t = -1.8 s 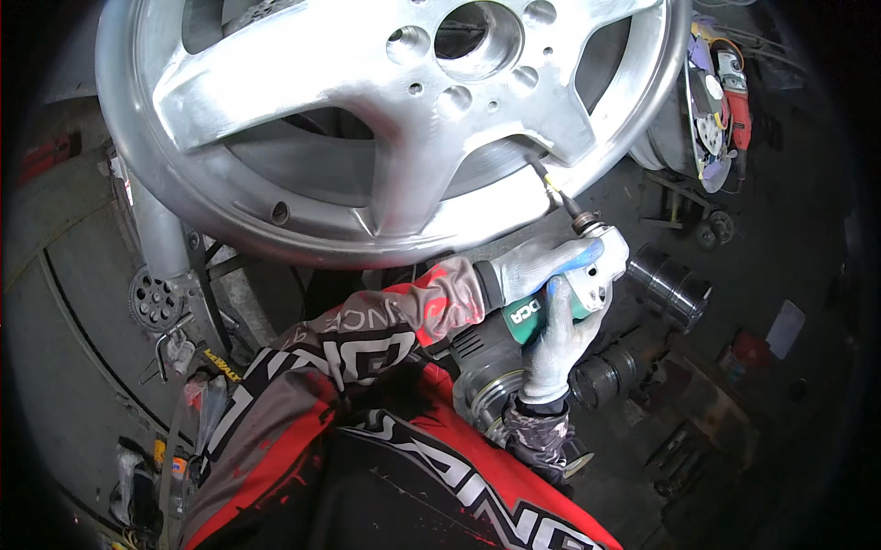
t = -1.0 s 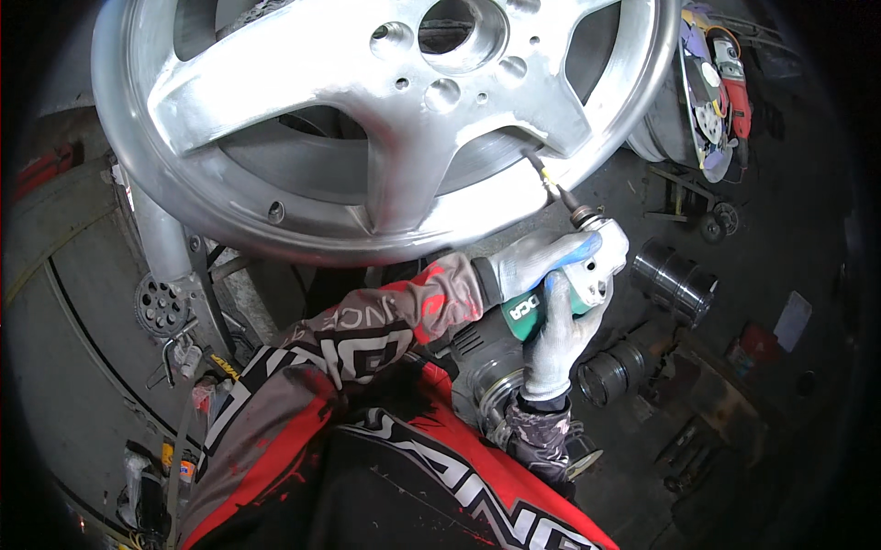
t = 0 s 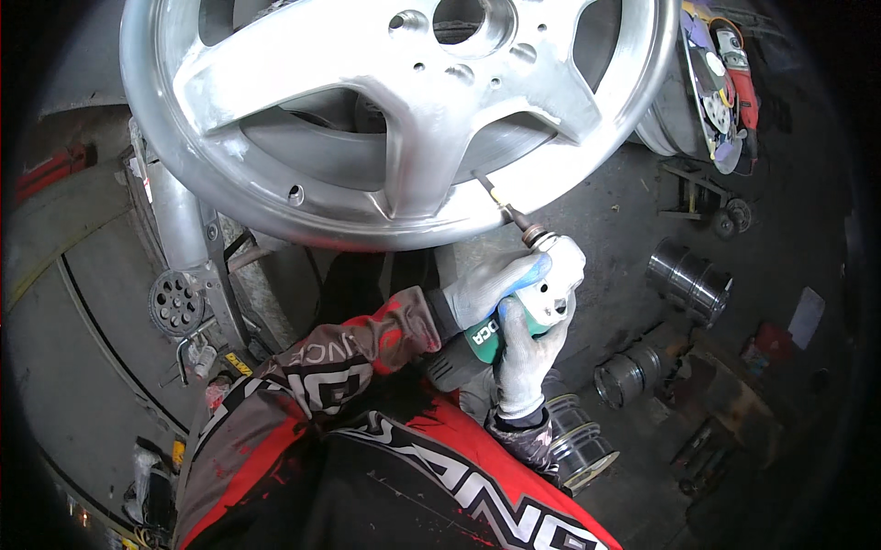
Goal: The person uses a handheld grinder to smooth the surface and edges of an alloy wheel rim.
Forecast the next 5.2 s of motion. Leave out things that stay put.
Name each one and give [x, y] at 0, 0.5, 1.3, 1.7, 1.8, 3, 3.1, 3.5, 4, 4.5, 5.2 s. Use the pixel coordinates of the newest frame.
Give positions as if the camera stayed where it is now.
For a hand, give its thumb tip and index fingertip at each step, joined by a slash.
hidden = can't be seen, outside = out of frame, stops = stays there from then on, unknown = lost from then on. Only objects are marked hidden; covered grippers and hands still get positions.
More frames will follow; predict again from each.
green and silver angle grinder: [512, 316] [533, 295] [490, 330] [541, 298] [558, 289] [557, 280] [555, 282] [520, 314] [553, 294] [529, 309] [501, 323]
left hand: [536, 256]/[556, 265] [564, 238]/[581, 245] [511, 275]/[531, 282] [565, 253]/[579, 254] [592, 237]/[609, 246] [586, 223]/[612, 232] [581, 227]/[603, 233] [540, 264]/[558, 263] [579, 245]/[596, 245] [554, 259]/[579, 255] [514, 269]/[538, 264]
right hand: [511, 300]/[557, 269] [528, 279]/[585, 252] [486, 317]/[531, 282] [538, 288]/[582, 257] [555, 275]/[600, 246] [551, 268]/[605, 237] [549, 271]/[603, 239] [508, 306]/[563, 268] [549, 284]/[594, 250] [523, 297]/[579, 261] [494, 312]/[548, 275]

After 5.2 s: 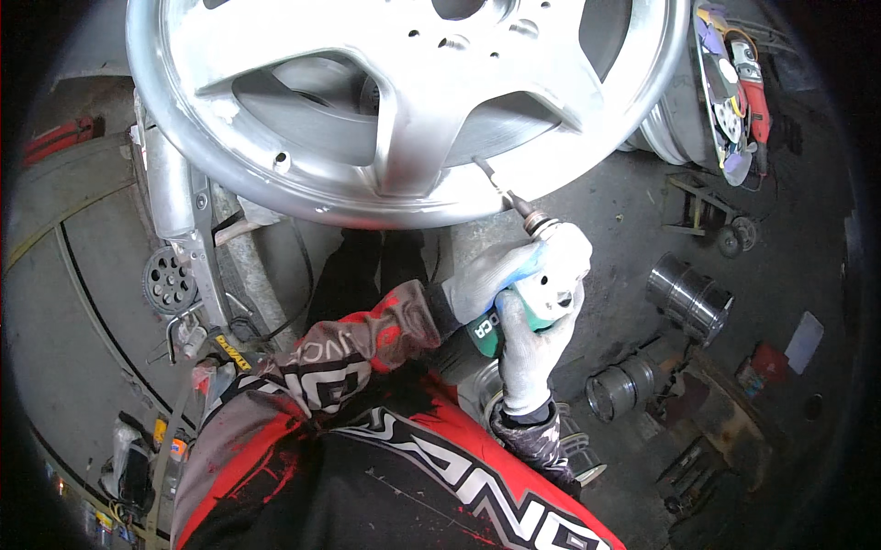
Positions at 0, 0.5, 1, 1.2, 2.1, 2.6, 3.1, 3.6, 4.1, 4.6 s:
green and silver angle grinder: [512, 307] [542, 280] [533, 282] [515, 293] [515, 306] [479, 324] [474, 322] [507, 304] [493, 318] [573, 280]
left hand: [529, 248]/[551, 248] [564, 253]/[589, 232] [545, 237]/[567, 225] [530, 242]/[554, 237] [547, 270]/[565, 263] [521, 274]/[540, 276] [519, 280]/[536, 281] [547, 273]/[561, 272] [530, 268]/[548, 271] [612, 239]/[618, 242]
right hand: [506, 294]/[562, 259] [533, 270]/[589, 245] [522, 269]/[588, 244] [508, 281]/[574, 251] [506, 294]/[554, 266] [477, 312]/[527, 281] [471, 312]/[524, 284] [500, 293]/[550, 269] [486, 308]/[535, 276] [570, 268]/[615, 243]

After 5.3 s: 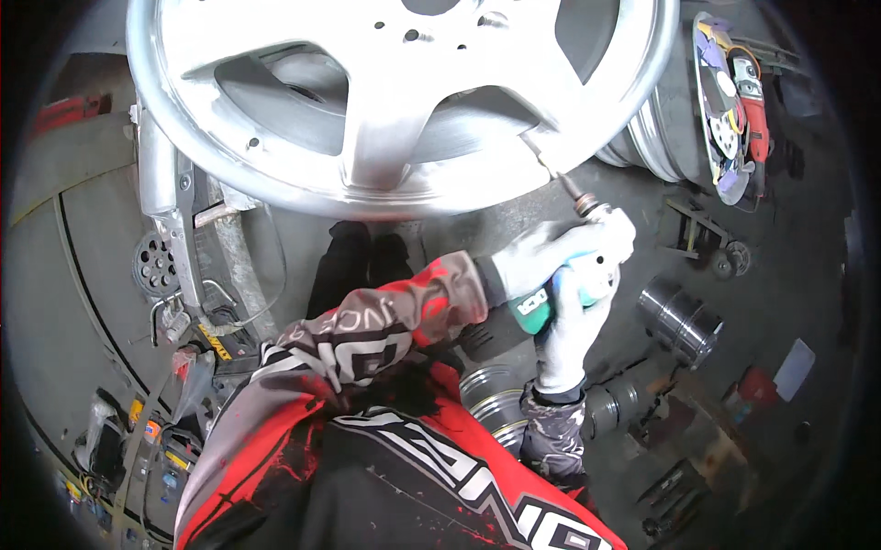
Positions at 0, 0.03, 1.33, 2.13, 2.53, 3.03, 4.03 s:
green and silver angle grinder: [557, 283] [564, 280] [534, 289] [460, 312] [502, 296] [495, 292] [472, 300]
left hand: [590, 242]/[604, 246] [599, 237]/[612, 242] [564, 246]/[581, 246] [492, 265]/[510, 262] [527, 272]/[550, 251] [524, 257]/[548, 243] [508, 286]/[538, 256]
right hand: [554, 274]/[594, 244] [562, 270]/[602, 242] [528, 279]/[576, 246] [455, 303]/[503, 268] [497, 286]/[551, 260] [483, 281]/[548, 256] [464, 287]/[531, 257]

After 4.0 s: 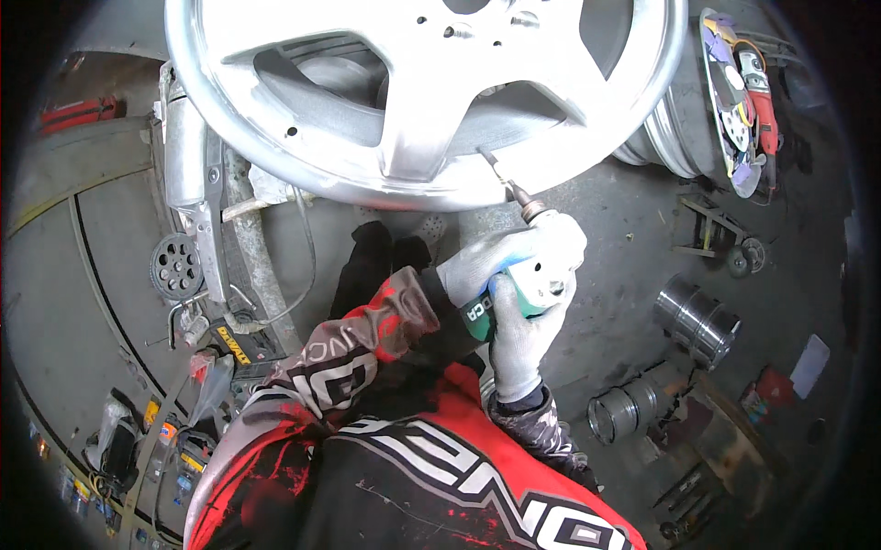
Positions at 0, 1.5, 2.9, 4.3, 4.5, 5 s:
green and silver angle grinder: [504, 291] [494, 292] [476, 304] [489, 296] [513, 294] [574, 261]
left hand: [541, 275]/[568, 245] [528, 266]/[550, 248] [509, 247]/[538, 250] [521, 256]/[542, 248] [518, 246]/[550, 230] [606, 225]/[624, 205]
right hand: [496, 279]/[559, 250] [495, 279]/[547, 252] [464, 290]/[530, 253] [478, 284]/[540, 246] [499, 280]/[555, 246] [570, 246]/[624, 225]

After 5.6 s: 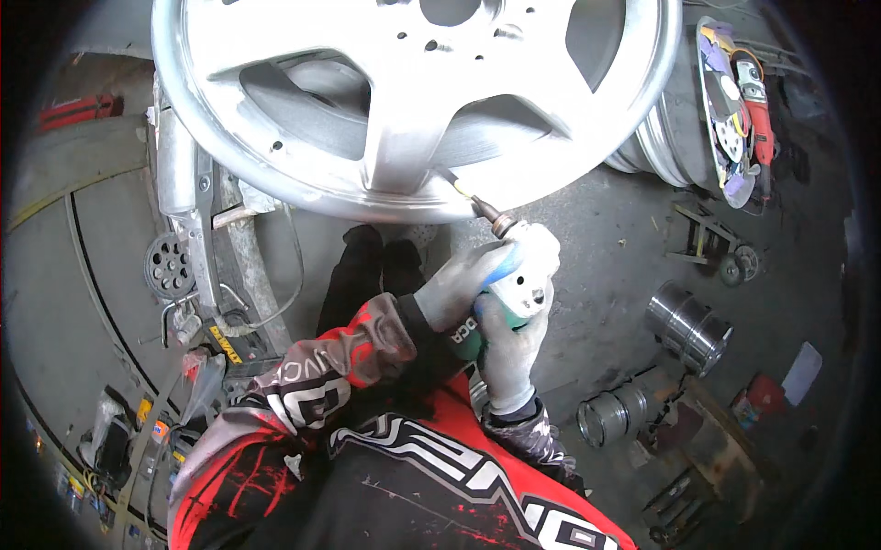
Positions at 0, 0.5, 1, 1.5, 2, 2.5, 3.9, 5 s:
green and silver angle grinder: [487, 308] [539, 282] [541, 279] [494, 309] [575, 282] [574, 284] [518, 313] [582, 283]
left hand: [509, 260]/[526, 255] [563, 231]/[591, 224] [562, 223]/[585, 219] [521, 270]/[536, 255] [610, 231]/[623, 233] [612, 241]/[622, 243] [543, 268]/[558, 257] [591, 249]/[609, 225]
right hand: [481, 298]/[528, 260] [531, 265]/[595, 241] [532, 262]/[595, 239] [488, 298]/[536, 257] [573, 267]/[615, 242] [571, 274]/[609, 247] [509, 307]/[564, 259] [576, 274]/[631, 239]

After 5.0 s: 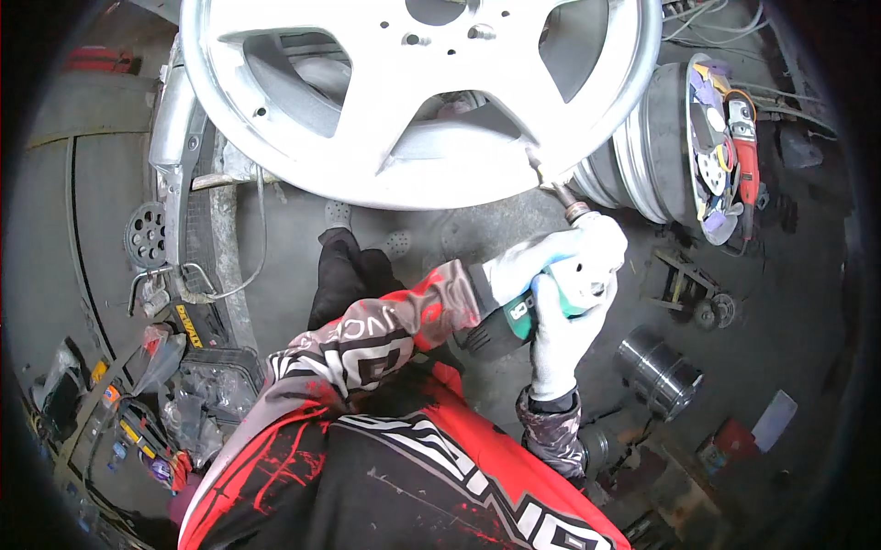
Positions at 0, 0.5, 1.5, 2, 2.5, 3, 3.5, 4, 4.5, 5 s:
green and silver angle grinder: [542, 293] [558, 292] [498, 318] [545, 340] [575, 368] [543, 366] [467, 394] [451, 446] [482, 441] [600, 392]
left hand: [555, 260]/[576, 239] [570, 236]/[588, 236] [509, 253]/[542, 248] [585, 298]/[588, 279] [506, 411]/[519, 373] [468, 382]/[499, 332] [401, 395]/[419, 349] [377, 441]/[410, 399] [404, 446]/[437, 414] [521, 373]/[524, 346]
right hand: [535, 280]/[597, 253] [545, 278]/[618, 255] [480, 310]/[558, 266] [540, 334]/[585, 293] [636, 393]/[624, 317] [545, 387]/[551, 343] [489, 401]/[495, 369] [474, 500]/[491, 425] [503, 501]/[501, 412] [628, 402]/[624, 348]

